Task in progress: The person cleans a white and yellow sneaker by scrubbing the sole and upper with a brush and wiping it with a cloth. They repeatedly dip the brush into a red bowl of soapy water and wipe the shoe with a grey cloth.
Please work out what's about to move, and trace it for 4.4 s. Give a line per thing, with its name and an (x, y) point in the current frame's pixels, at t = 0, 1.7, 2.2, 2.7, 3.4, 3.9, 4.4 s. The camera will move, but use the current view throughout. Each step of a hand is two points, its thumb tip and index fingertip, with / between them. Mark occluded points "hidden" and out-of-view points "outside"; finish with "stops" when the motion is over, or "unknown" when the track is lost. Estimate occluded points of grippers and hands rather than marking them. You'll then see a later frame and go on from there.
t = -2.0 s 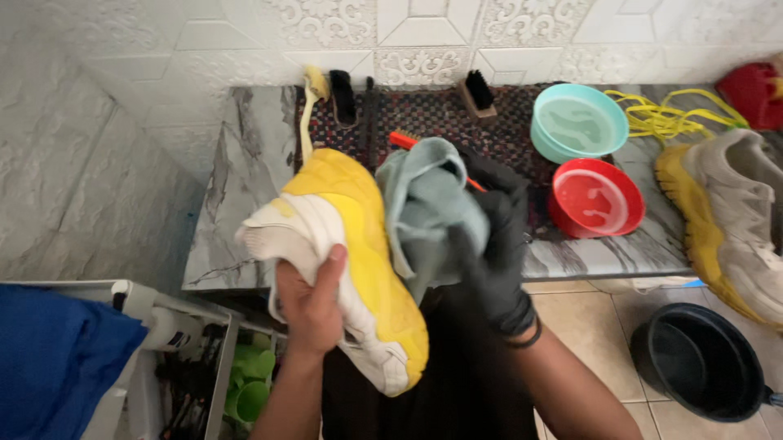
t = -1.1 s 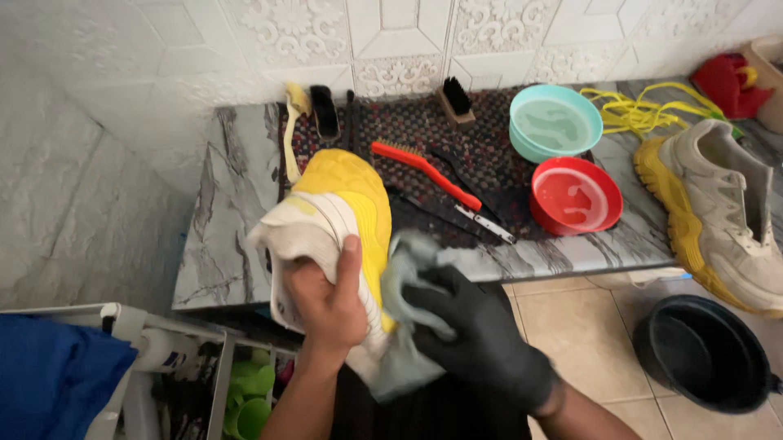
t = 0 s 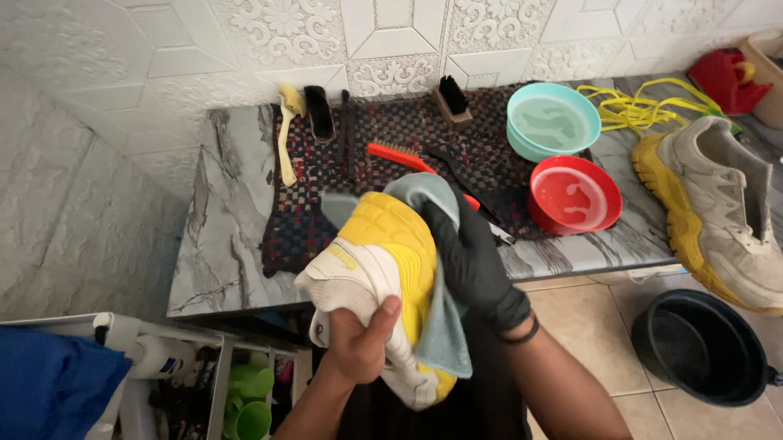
white and yellow sneaker: (377, 287) (349, 284) (361, 279) (375, 288) (335, 280) (357, 274) (341, 285)
grey cloth: (434, 269) (311, 185) stops
thin black brush: (430, 212) (430, 212) (430, 212) (430, 212) (412, 202) (548, 111) (583, 152)
left hand: (393, 304)/(373, 259) (379, 245)/(344, 276) (378, 237)/(355, 253) (385, 290)/(380, 287) (349, 203)/(335, 217) (380, 215)/(330, 222) (359, 208)/(343, 221)
right hand: (433, 215)/(423, 195) (517, 349)/(510, 370) (533, 311)/(529, 290) (557, 334)/(545, 331) (430, 228)/(426, 205) (594, 154)/(578, 133) (632, 196)/(614, 171)

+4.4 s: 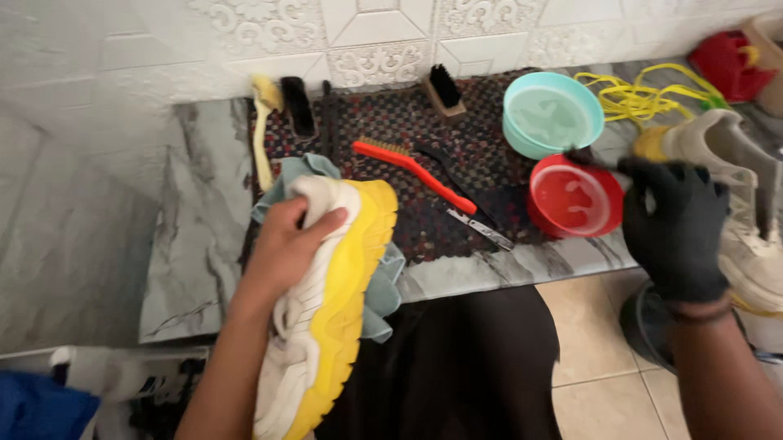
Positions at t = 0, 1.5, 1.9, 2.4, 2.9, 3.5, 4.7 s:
white and yellow sneaker: (328, 306) (347, 309) (348, 306) (350, 305) (351, 307) (344, 300) (338, 296)
thin black brush: (597, 163) (391, 331) (395, 360) (395, 355) (397, 320) (396, 329) (384, 316)
left hand: (345, 220)/(327, 234) (382, 226)/(364, 230) (384, 224)/(365, 227) (389, 226)/(367, 228) (389, 225)/(366, 235) (361, 215)/(347, 229) (357, 214)/(344, 230)
right hand: (637, 198)/(619, 171) (399, 345)/(412, 332) (394, 365)/(409, 353) (384, 364)/(400, 358) (401, 347)/(415, 346) (404, 333)/(418, 329) (400, 297)/(403, 294)

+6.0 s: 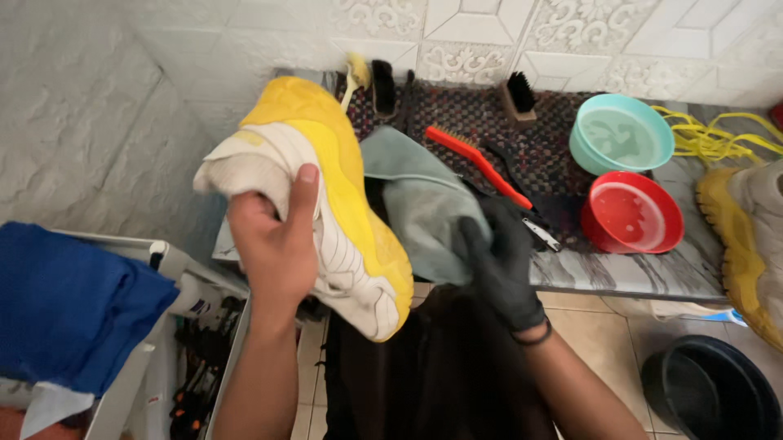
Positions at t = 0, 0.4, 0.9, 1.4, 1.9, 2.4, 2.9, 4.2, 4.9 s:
white and yellow sneaker: (312, 202) (347, 207) (353, 194) (226, 182) (192, 193) (391, 194) (395, 194) (404, 192) (403, 191)
grey cloth: (422, 202) (429, 254) (432, 255) (431, 255) (401, 224) (412, 295) stops
thin black brush: (504, 164) (504, 164) (504, 164) (504, 164) (504, 164) (504, 164) (504, 164) (512, 155) (610, 118)
left hand: (313, 180)/(300, 156) (346, 199)/(332, 178) (360, 208)/(344, 183) (150, 202)/(91, 182) (28, 215)/(7, 158) (369, 129)/(341, 111) (415, 223)/(361, 146) (462, 231)/(445, 181) (463, 231)/(448, 173)
right hand: (460, 226)/(466, 216) (443, 305)/(445, 277) (433, 295)/(444, 255) (440, 297)/(443, 261) (415, 242)/(419, 204) (480, 243)/(479, 220) (493, 210)/(487, 189) (521, 182)/(519, 166) (630, 139)/(630, 142)

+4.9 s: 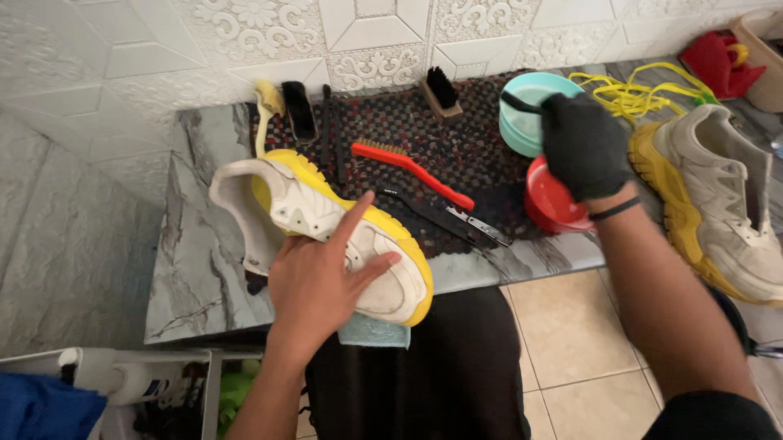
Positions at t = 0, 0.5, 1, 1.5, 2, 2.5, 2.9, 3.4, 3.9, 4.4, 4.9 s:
white and yellow sneaker: (324, 235) (324, 235) (326, 236) (322, 239) (319, 241) (313, 240) (314, 243) (306, 247) stops
thin black brush: (524, 105) (572, 170) (470, 236) (411, 251) (411, 265) (408, 273) (405, 256) (399, 261) (410, 288) (412, 307) (405, 309)
left hand: (396, 263)/(370, 202) (401, 264)/(376, 197) (403, 270)/(385, 198) (391, 276)/(374, 201) (386, 280)/(367, 204) (380, 280)/(360, 206) (376, 279)/(356, 205) (368, 284)/(348, 212) stops
right hand: (548, 122)/(549, 124) (604, 186)/(603, 182) (509, 229)/(503, 220) (402, 234)/(428, 235) (406, 230)/(433, 237) (402, 236)/(425, 247) (406, 222)/(430, 240) (403, 237)/(409, 263) (409, 262)/(421, 257) (415, 266)/(437, 279) (405, 262)/(395, 261)

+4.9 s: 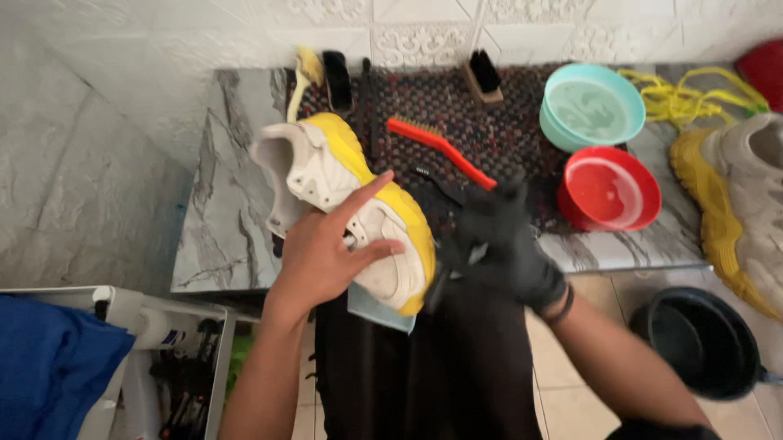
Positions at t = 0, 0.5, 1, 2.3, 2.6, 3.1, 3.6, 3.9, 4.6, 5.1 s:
white and yellow sneaker: (346, 210) (343, 214) (326, 223) (329, 209) (325, 205) (322, 213) (319, 212) (319, 214) (319, 218) (318, 211)
grey cloth: (379, 310) (379, 310) (405, 244) (462, 222) (433, 234) (463, 232) (448, 238) (431, 225) (444, 217) (466, 188)
thin black brush: (438, 287) (453, 136) (498, 143) stops
left hand: (406, 254)/(393, 185) (397, 257)/(378, 188) (372, 268)/(334, 197) (393, 250)/(361, 185) (397, 253)/(359, 188) (390, 249)/(343, 181) (388, 249)/(344, 181) (389, 251)/(346, 183) (384, 253)/(340, 187) (375, 255)/(332, 195)
right hand: (443, 240)/(433, 238) (439, 183)/(467, 129) (421, 264)/(413, 236) (474, 263)/(475, 224) (447, 299)/(433, 254) (480, 240)/(488, 210) (457, 265)/(457, 215) (414, 245)/(425, 214) (445, 240)/(461, 181) (546, 327)/(525, 357)

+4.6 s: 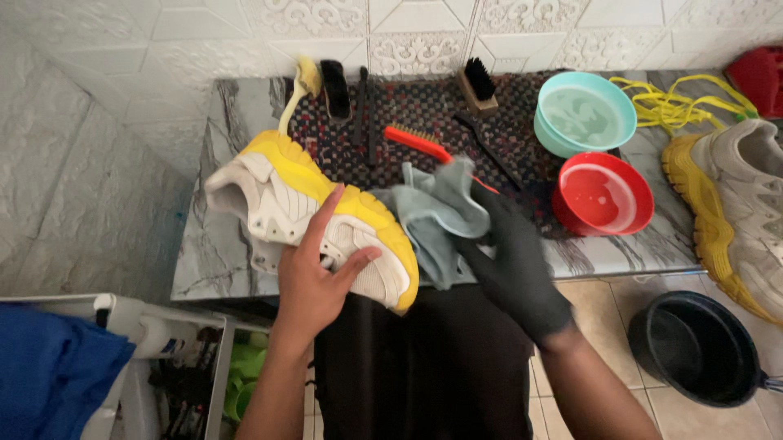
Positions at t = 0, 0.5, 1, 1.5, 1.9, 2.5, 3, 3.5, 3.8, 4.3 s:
white and yellow sneaker: (316, 220) (314, 214) (364, 220) (371, 221) (369, 225) (364, 224) (364, 221) (375, 220) (377, 220) (385, 209)
grey cloth: (438, 218) (460, 190) stops
orange brush: (434, 150) (434, 150) (434, 150) (434, 150) (434, 150) (434, 150) (434, 150) (434, 150) (441, 149) (615, 110)
left hand: (380, 254)/(336, 189) (371, 256)/(328, 198) (428, 246)/(391, 180) (441, 250)/(415, 191) (427, 263)/(397, 204) (427, 262)/(398, 204) (427, 261)/(399, 204) (444, 244)/(417, 189) (449, 242)/(420, 186) (464, 223)/(442, 168)
right hand: (441, 241)/(456, 182) (542, 326)/(523, 356) (558, 299)/(548, 286) (578, 339)/(577, 325) (494, 230)/(493, 196) (459, 232)/(464, 225) (507, 281)/(508, 287) (497, 216)/(495, 206) (454, 175)/(467, 175) (638, 133)/(647, 128)

